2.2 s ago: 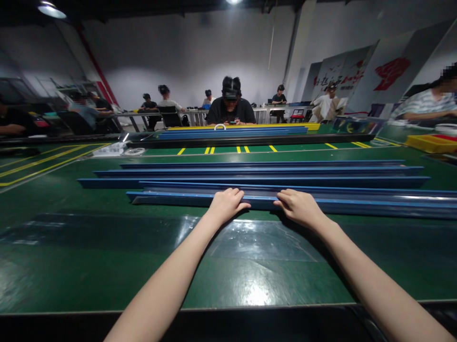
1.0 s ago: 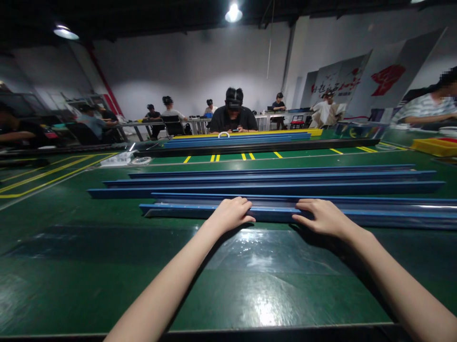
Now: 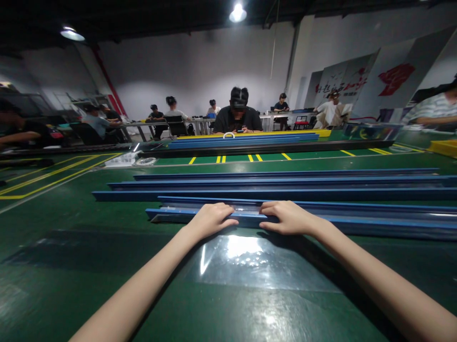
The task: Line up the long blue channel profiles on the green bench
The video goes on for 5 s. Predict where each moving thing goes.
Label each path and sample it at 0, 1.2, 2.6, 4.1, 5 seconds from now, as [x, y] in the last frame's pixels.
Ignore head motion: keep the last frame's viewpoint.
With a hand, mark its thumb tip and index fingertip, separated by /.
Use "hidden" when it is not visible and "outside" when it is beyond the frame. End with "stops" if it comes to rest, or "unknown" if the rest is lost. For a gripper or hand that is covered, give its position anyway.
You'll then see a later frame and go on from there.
left hand: [236, 223]/[233, 216] [230, 219]/[219, 215] [221, 226]/[213, 219] [215, 224]/[200, 216] [215, 223]/[198, 218]
right hand: [261, 226]/[263, 223] [246, 220]/[251, 219] [261, 226]/[272, 223] stops

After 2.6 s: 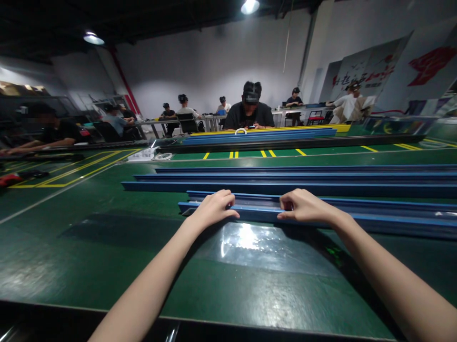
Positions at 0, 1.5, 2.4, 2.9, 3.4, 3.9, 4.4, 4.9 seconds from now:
long blue channel profile: [378, 216] [375, 216] [375, 217] [374, 217] [372, 218] [370, 217] [365, 216] [352, 214]
left hand: [239, 216]/[231, 209] [233, 213]/[219, 206] stops
right hand: [278, 217]/[289, 214] [278, 218]/[289, 213] [277, 216]/[287, 214] [278, 217]/[288, 213] [277, 216]/[288, 214] [276, 217]/[277, 214] [270, 217]/[270, 208] [251, 215]/[255, 214]

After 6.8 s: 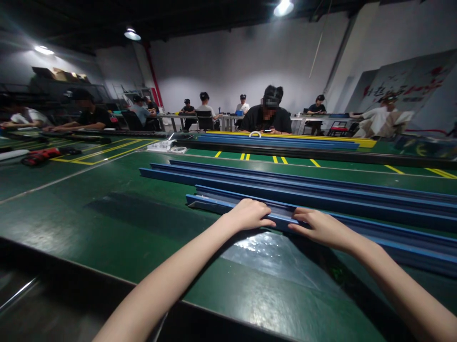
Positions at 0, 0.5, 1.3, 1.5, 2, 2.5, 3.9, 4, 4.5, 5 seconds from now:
long blue channel profile: [386, 242] [414, 250] [379, 228] [368, 228] [360, 226] [345, 222] [300, 209] [293, 208] [291, 206] [296, 200]
left hand: [276, 226]/[265, 219] [289, 225]/[287, 225] [236, 202]/[235, 204] [222, 199]/[221, 201] [240, 208]/[233, 199] [265, 215]/[258, 206] [264, 194]/[258, 200] [263, 193]/[257, 199] [262, 192]/[256, 197] [257, 189]/[252, 192]
right hand: [289, 225]/[292, 228] [306, 226]/[314, 232] [248, 206]/[257, 207] [246, 207]/[252, 207] [304, 217]/[311, 218] [297, 214]/[303, 215] [322, 219]/[333, 218] [323, 217]/[333, 217] [324, 214]/[331, 215] [315, 207]/[324, 209]

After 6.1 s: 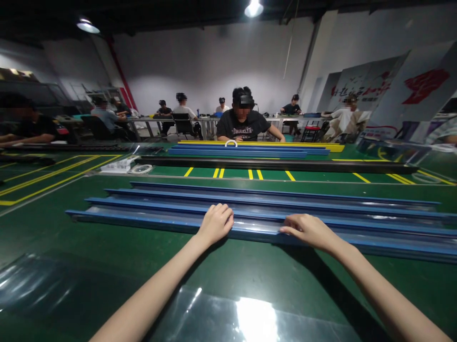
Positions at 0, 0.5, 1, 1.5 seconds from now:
left hand: [231, 214]/[231, 217] [245, 197]/[245, 190] [245, 190]/[245, 189] [244, 183]/[236, 191]
right hand: [281, 227]/[288, 230] [264, 200]/[265, 188] [262, 194]/[263, 189] [261, 184]/[269, 194]

